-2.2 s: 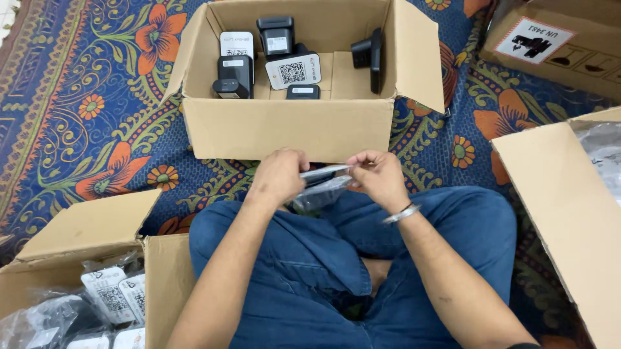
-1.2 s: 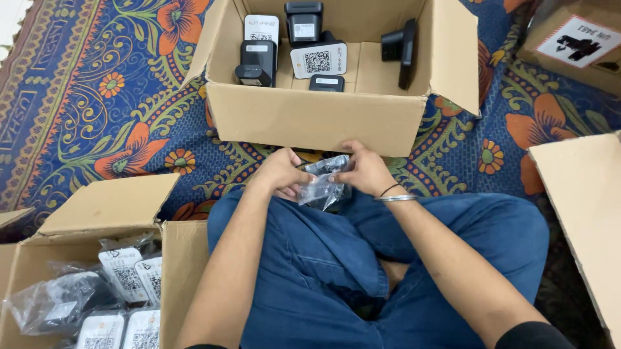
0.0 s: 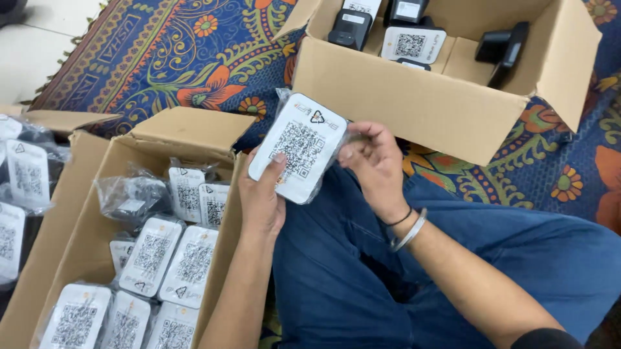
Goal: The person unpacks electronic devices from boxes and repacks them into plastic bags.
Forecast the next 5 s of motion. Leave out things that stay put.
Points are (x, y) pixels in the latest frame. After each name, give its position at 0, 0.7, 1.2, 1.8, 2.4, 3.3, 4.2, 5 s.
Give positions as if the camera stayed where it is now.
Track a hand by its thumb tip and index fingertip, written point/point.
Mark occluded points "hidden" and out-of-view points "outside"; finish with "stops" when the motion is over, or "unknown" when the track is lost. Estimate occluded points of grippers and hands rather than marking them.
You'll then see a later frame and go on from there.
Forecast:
QR-code payment device in a plastic bag: (298, 147) (193, 159) (181, 193) (204, 212) hidden hidden (231, 210) (231, 210)
clear plastic bag: hidden hidden hidden hidden hidden outside (468, 111) (454, 109)
left hand: (281, 157)/(278, 144) (211, 178)/(192, 156) (203, 224)/(202, 215) (196, 196)/(189, 190) (572, 115)/(569, 119) outside (432, 112)/(438, 118) (418, 120)/(431, 110)
right hand: (337, 161)/(345, 137) (221, 142)/(214, 116) (194, 176)/(177, 168) (211, 195)/(216, 191) (586, 119)/(575, 116) outside (493, 140)/(486, 156) (461, 153)/(465, 151)

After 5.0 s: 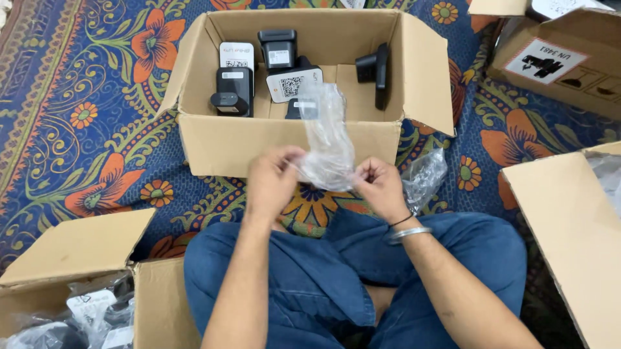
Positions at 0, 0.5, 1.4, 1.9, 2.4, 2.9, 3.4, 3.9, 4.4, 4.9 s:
black payment device with white QR-code face: (294, 85) (294, 82) (296, 84) (368, 90) (344, 176) (341, 173) (338, 166) (321, 199) (317, 206) (310, 204)
clear plastic bag: (325, 141) (271, 130) (245, 96) (247, 105) (259, 170) (296, 146) (329, 160) (323, 205) (318, 210) (310, 209)
left hand: (292, 165)/(301, 152) (233, 107)/(234, 111) (236, 83)/(236, 85) (260, 101)/(265, 99) (306, 138)/(310, 146) (331, 181)/(324, 183) (350, 220)/(352, 217) (318, 186)/(314, 186) (277, 209)/(280, 207) (295, 208)/(283, 201)
right hand: (350, 176)/(353, 172) (308, 74)/(314, 63) (293, 86)/(293, 70) (383, 96)/(367, 86) (352, 201)/(347, 185) (361, 189)/(352, 186) (351, 195)/(343, 189) (340, 203)/(342, 198) (355, 203)/(350, 195) (326, 202)/(343, 190)

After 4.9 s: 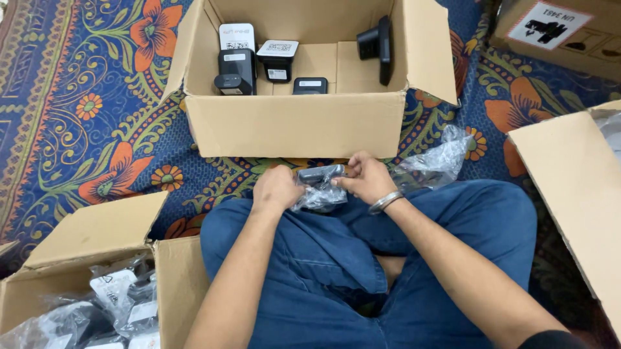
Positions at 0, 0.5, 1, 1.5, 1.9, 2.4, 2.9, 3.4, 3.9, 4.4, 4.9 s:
black payment device with white QR-code face: (319, 187) (325, 172) (296, 184) (105, 304) (88, 338) (23, 313) (53, 289) (62, 285) (80, 278) (73, 287) (103, 300)
clear plastic bag: (319, 190) (323, 169) (296, 181) (106, 306) (89, 340) (23, 313) (51, 288) (60, 283) (79, 276) (72, 286) (101, 299)
left hand: (304, 190)/(292, 184) (300, 188)/(317, 188) (288, 208)/(278, 188) outside/(53, 298) outside/(87, 322) (5, 336)/(26, 305) (68, 309)/(17, 343) outside (45, 326)/(55, 308) (34, 324)/(67, 294) (85, 316)/(74, 312)
right hand: (335, 182)/(351, 169) (334, 195)/(326, 172) (299, 197)/(300, 171) (166, 267)/(125, 280) (108, 327)/(97, 334) (26, 307)/(53, 264) (59, 296)/(62, 239) (62, 287)/(63, 229) (57, 257)/(58, 240) (44, 286)/(42, 256) (81, 306)/(81, 277)

